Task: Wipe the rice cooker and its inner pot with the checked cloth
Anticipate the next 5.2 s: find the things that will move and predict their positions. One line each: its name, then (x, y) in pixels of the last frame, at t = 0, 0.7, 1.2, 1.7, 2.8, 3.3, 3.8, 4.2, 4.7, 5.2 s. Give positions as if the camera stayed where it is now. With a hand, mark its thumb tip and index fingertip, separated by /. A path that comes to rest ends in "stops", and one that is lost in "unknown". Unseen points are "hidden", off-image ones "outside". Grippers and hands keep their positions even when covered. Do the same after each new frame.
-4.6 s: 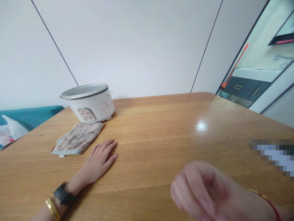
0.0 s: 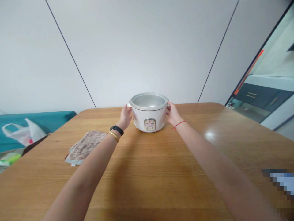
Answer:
checked cloth: (85, 146) (139, 151) (179, 161) (179, 161) (153, 149) (131, 144) (152, 106) (162, 130) (150, 177) (180, 147)
metal inner pot: (149, 102) (148, 103) (149, 102) (150, 78) (144, 156) (153, 156) (151, 163) (151, 154) (154, 152) (142, 161)
left hand: (129, 105)/(133, 104) (134, 159)/(130, 155) (139, 100)/(138, 100) (139, 90)/(130, 77) (129, 168)/(126, 156) (132, 158)/(127, 146) (132, 169)/(128, 146) (135, 165)/(131, 145) (129, 160)/(128, 146) (120, 157)/(113, 135)
right hand: (168, 102)/(165, 105) (141, 173)/(140, 154) (165, 119)/(168, 112) (166, 93)/(168, 85) (147, 162)/(149, 157) (133, 134)/(126, 132) (149, 128)/(143, 109) (158, 141)/(149, 130) (151, 175)/(139, 172) (173, 152)/(173, 136)

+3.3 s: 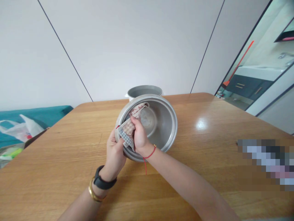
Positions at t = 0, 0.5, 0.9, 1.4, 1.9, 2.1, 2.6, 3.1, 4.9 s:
checked cloth: (130, 126) (146, 93) (156, 114) (147, 151) (171, 128) (174, 131) (165, 125) (166, 98) (166, 156)
metal inner pot: (147, 127) (146, 132) (146, 124) (148, 122) (140, 135) (142, 141) (144, 132) (143, 126) (144, 118)
left hand: (131, 134)/(127, 126) (132, 142)/(128, 125) (134, 139)/(130, 124) (129, 135)/(128, 124) (122, 134)/(114, 118) (135, 170)/(126, 130) (135, 139)/(132, 147) (119, 126)/(123, 133) (155, 159)/(141, 160)
right hand: (131, 117)/(125, 116) (145, 112)/(139, 95) (153, 123)/(145, 115) (147, 148)/(138, 148) (165, 131)/(165, 119) (169, 133)/(167, 123) (159, 130)/(160, 120) (166, 95)/(161, 97) (166, 124)/(147, 134)

